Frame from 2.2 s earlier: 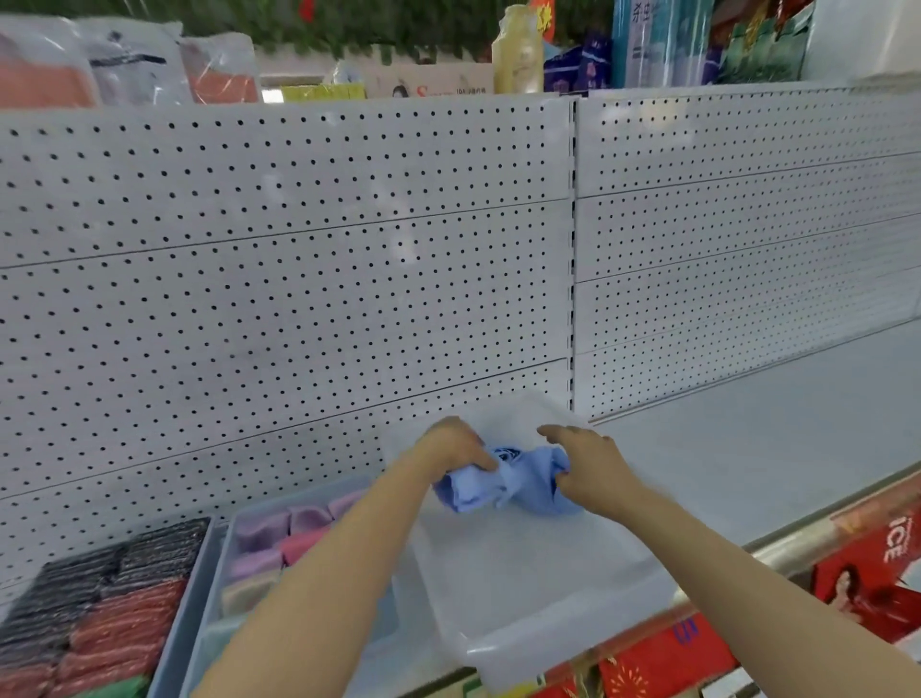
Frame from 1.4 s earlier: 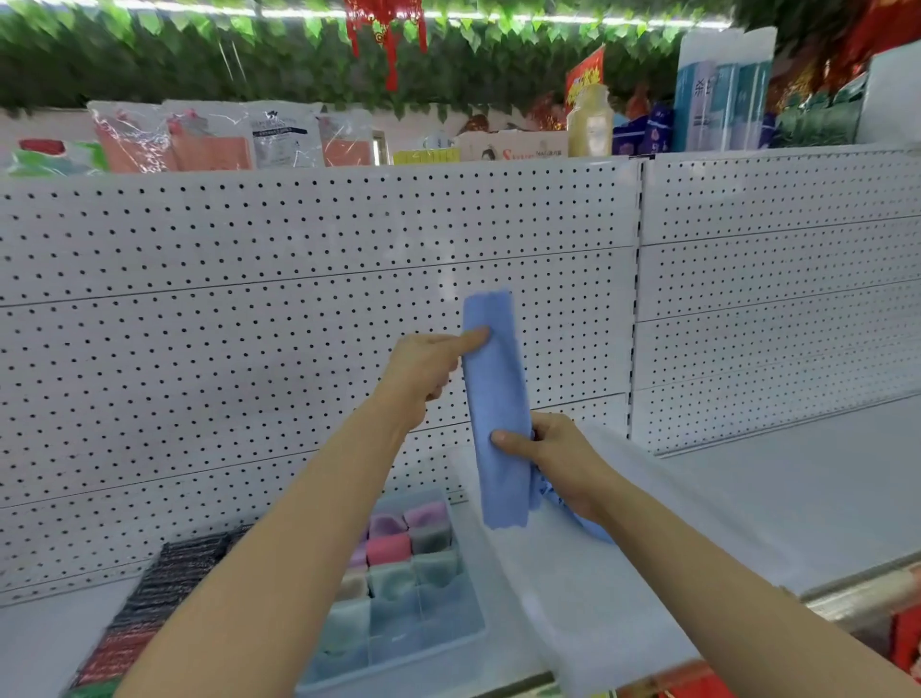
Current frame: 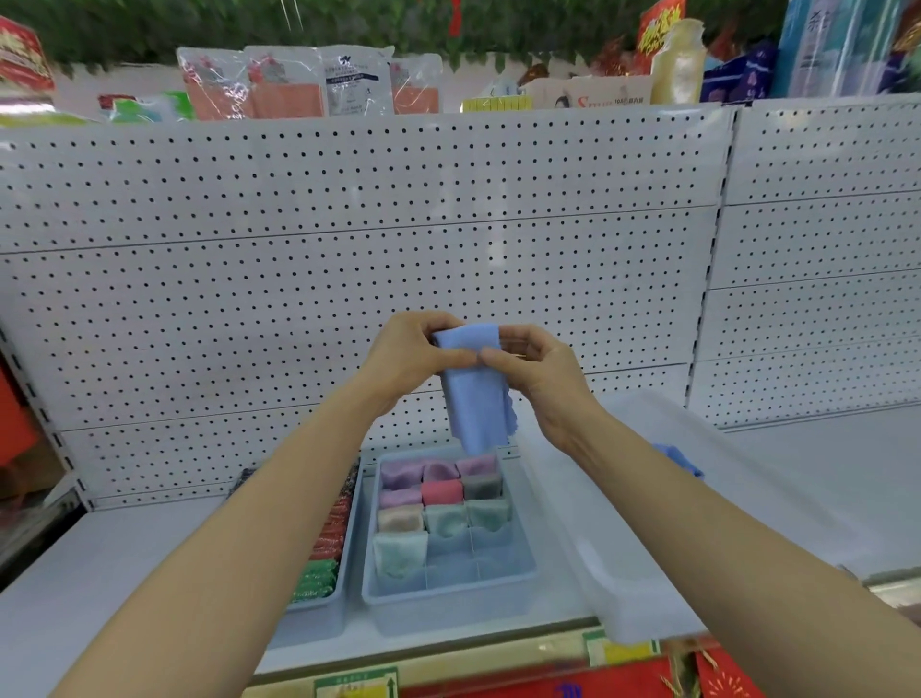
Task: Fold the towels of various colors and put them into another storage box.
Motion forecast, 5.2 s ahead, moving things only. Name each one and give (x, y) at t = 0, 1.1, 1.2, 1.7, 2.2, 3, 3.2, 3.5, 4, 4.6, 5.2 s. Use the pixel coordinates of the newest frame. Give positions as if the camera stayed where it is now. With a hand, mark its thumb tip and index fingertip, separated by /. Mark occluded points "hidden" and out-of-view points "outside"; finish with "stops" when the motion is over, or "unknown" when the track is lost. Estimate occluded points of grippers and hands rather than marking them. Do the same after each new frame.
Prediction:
blue towel: (476, 386) (450, 421) (449, 424) (446, 429) (452, 505) (442, 543) stops
blue towel: hidden hidden hidden hidden (597, 448) (597, 448) (597, 448) (597, 448) (626, 455) (610, 389) (525, 380)
left hand: (480, 360)/(473, 347) (452, 434)/(449, 400) (453, 441)/(450, 403) (445, 438)/(444, 410) (435, 525)/(437, 490) (454, 562)/(441, 537) (465, 507)/(457, 491) (546, 449)/(541, 427) (616, 442)/(616, 437) (607, 386)/(594, 387) (520, 372)/(521, 366)
right hand: (482, 354)/(491, 336) (460, 430)/(450, 387) (464, 438)/(442, 397) (456, 441)/(447, 406) (464, 514)/(464, 499) (440, 545)/(446, 538) (474, 494)/(471, 474) (598, 454)/(600, 436) (677, 425)/(675, 400) (649, 398)/(649, 367) (533, 381)/(533, 367)

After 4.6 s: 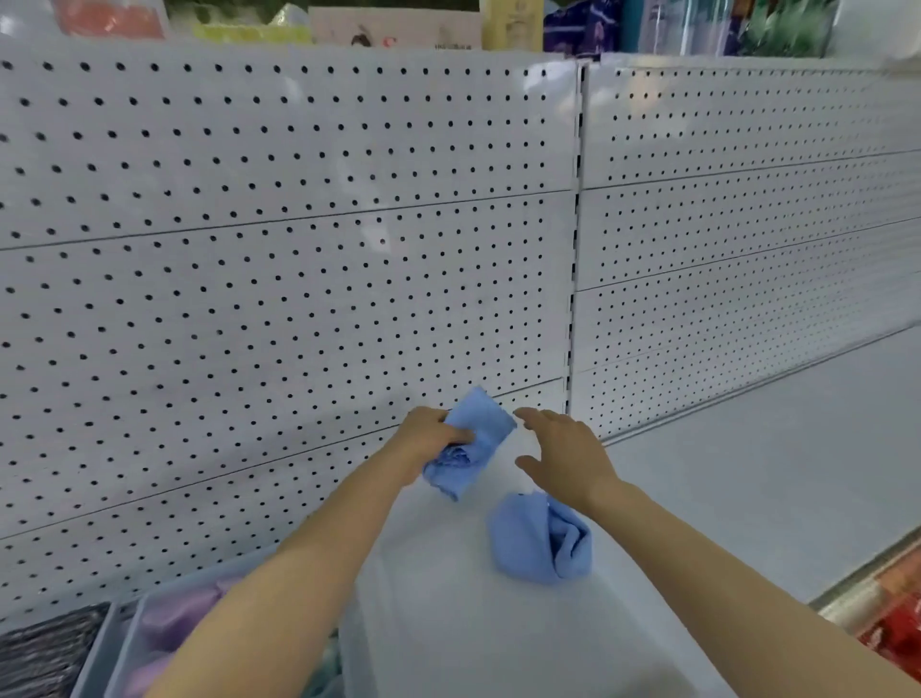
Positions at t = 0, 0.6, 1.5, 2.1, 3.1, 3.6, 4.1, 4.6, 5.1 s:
blue towel: (469, 440) (308, 494) (229, 636) outside outside stops
blue towel: (540, 537) (540, 537) (540, 537) (540, 537) (540, 537) (547, 545) (551, 534) (427, 524) (246, 572)
left hand: (467, 435)/(451, 440) (297, 482)/(307, 463) (227, 643)/(209, 624) outside (350, 602)/(351, 572) (514, 506)/(518, 503) (523, 529)/(519, 530) (436, 489)/(425, 482) (200, 408)/(232, 394)
right hand: (516, 450)/(515, 404) (327, 487)/(325, 464) (244, 648)/(239, 609) (323, 695)/outside (386, 590)/(401, 539) (580, 477)/(585, 440) (594, 464)/(595, 435) (437, 511)/(429, 484) (205, 502)/(266, 411)

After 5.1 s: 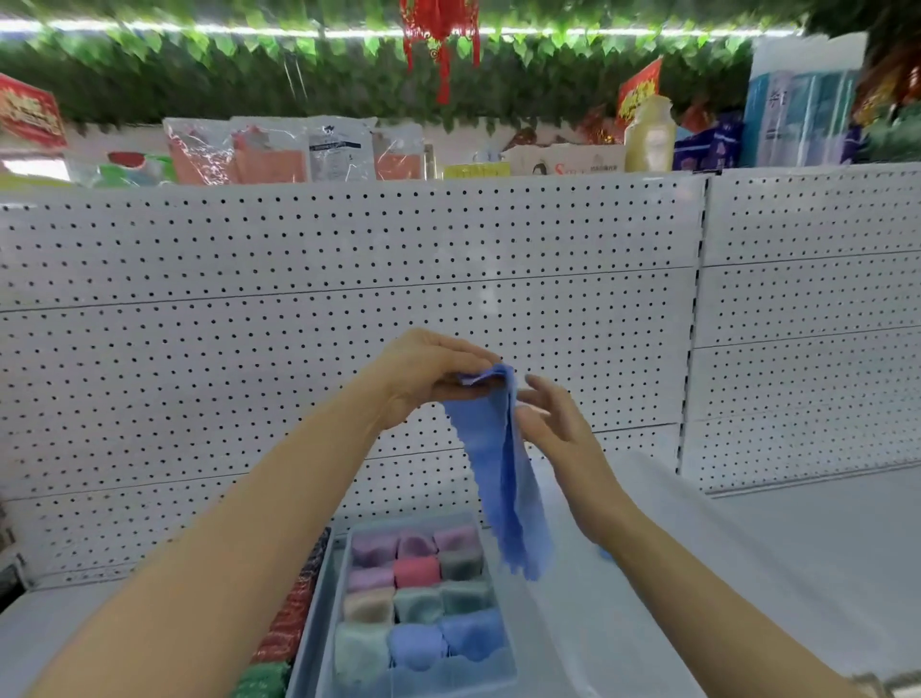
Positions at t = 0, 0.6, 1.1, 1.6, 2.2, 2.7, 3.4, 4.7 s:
blue towel: (499, 463) (465, 485) (424, 433) (436, 435) (437, 445) (425, 443) (486, 463) (435, 492)
left hand: (486, 373)/(496, 370) (426, 392)/(397, 403) (458, 367)/(433, 372) (424, 372)/(425, 368) (393, 367)/(375, 361) (395, 373)/(393, 357) (479, 430)/(451, 372) (409, 394)/(399, 390)
right hand: (504, 411)/(512, 381) (487, 396)/(508, 427) (455, 380)/(454, 403) (458, 375)/(453, 386) (488, 368)/(481, 320) (477, 361)/(479, 362) (476, 344)/(510, 358) (475, 392)/(480, 382)

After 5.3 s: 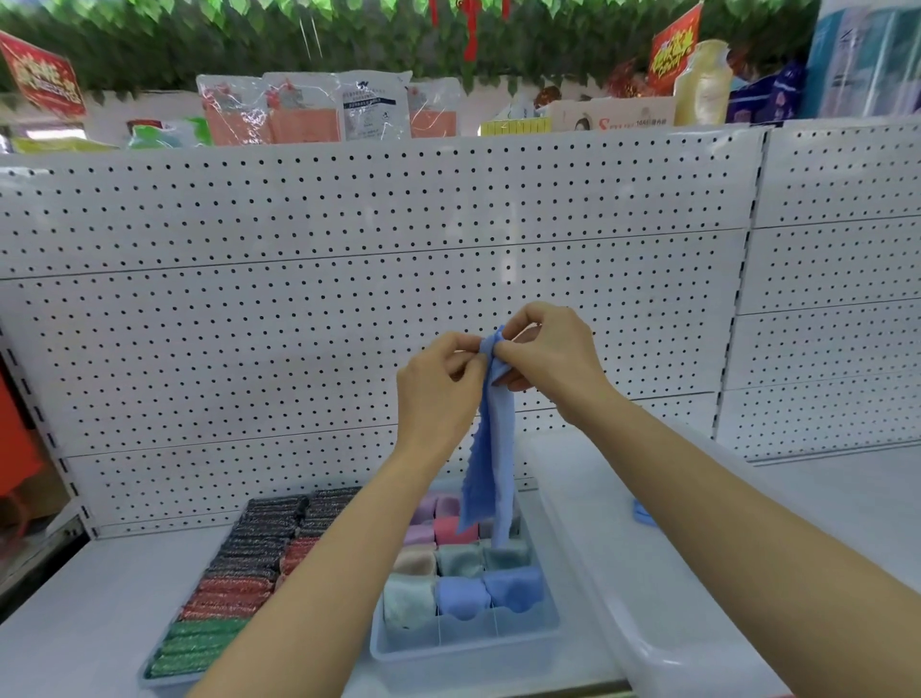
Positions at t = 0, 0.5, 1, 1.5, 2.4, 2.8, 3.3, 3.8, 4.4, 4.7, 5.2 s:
blue towel: (492, 432) (477, 417) (454, 425) (464, 472) (440, 457) (441, 484) (429, 568) (416, 615) (425, 630) (418, 632) (418, 632)
left hand: (484, 354)/(489, 349) (476, 357)/(459, 328) (424, 352)/(404, 330) (463, 420)/(461, 398) (433, 401)/(424, 384) (428, 479)/(429, 448) (420, 571)/(418, 559) (412, 635)/(415, 600) (405, 636)/(410, 618) (495, 554)/(488, 519) (688, 514)/(681, 503)
right hand: (500, 349)/(504, 343) (490, 346)/(515, 314) (451, 425)/(444, 426) (454, 427)/(440, 425) (447, 448)/(448, 439) (443, 479)/(448, 419) (438, 590)/(438, 551) (420, 641)/(425, 613) (444, 633)/(432, 615) (549, 528)/(551, 490) (748, 507)/(756, 463)

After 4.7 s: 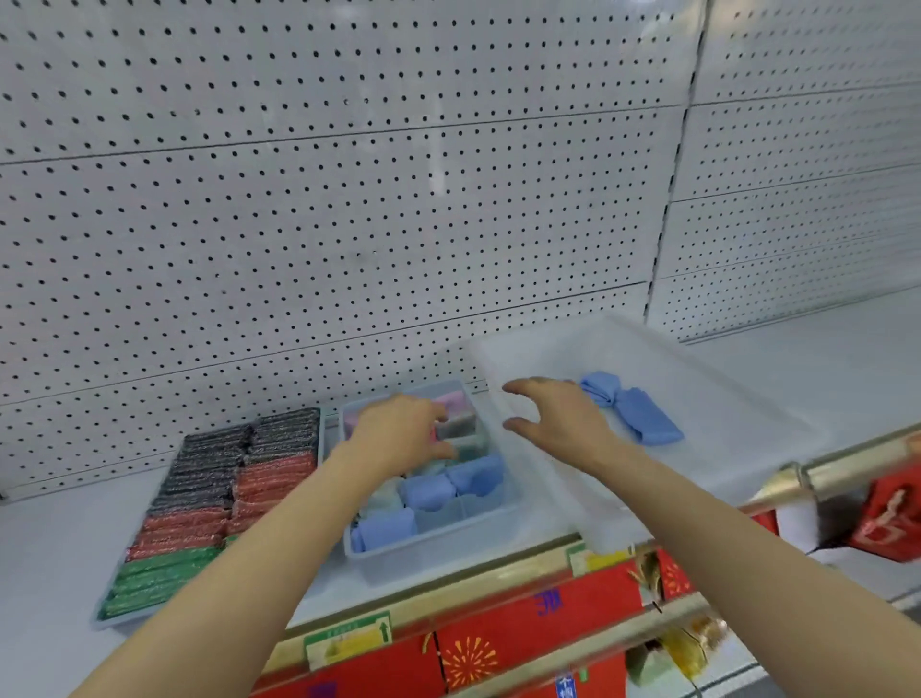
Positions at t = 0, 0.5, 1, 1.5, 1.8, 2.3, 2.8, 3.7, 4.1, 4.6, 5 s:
blue towel: (648, 416) (648, 416) (637, 400) (585, 367) (502, 390) (446, 422) (437, 502) (436, 510) (441, 521) stops
left hand: (455, 448)/(446, 419) (627, 391)/(620, 382) (660, 454)/(656, 451) (568, 324)/(586, 326) (485, 336)/(486, 314) (445, 435)/(444, 398) (417, 524)/(409, 493) (442, 494)/(435, 484) (563, 363)/(554, 348) (595, 379)/(590, 382) (590, 365)/(596, 366)
right hand: (505, 417)/(505, 383) (678, 376)/(685, 338) (684, 376)/(683, 341) (605, 369)/(598, 347) (516, 377)/(524, 319) (462, 427)/(448, 387) (451, 501)/(447, 489) (457, 478)/(453, 457) (599, 367)/(605, 336) (654, 358)/(659, 326) (642, 341)/(640, 311)

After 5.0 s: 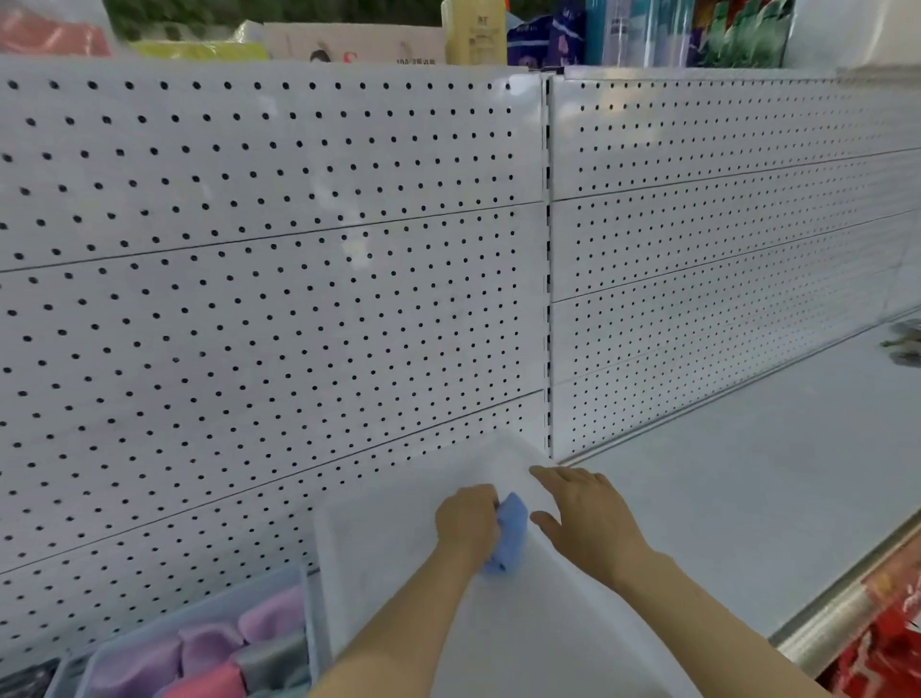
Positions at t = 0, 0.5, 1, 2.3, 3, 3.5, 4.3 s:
blue towel: (508, 533) (377, 559) (194, 617) outside outside outside hidden
light blue divided storage box: (202, 669) (202, 669) (202, 669) (202, 669) (202, 669) (202, 669) outside
left hand: (482, 514)/(490, 515) (366, 501)/(380, 478) (170, 554)/(200, 517) outside outside outside outside
right hand: (531, 499)/(528, 452) (381, 528)/(374, 484) (193, 581)/(226, 544) outside outside outside outside

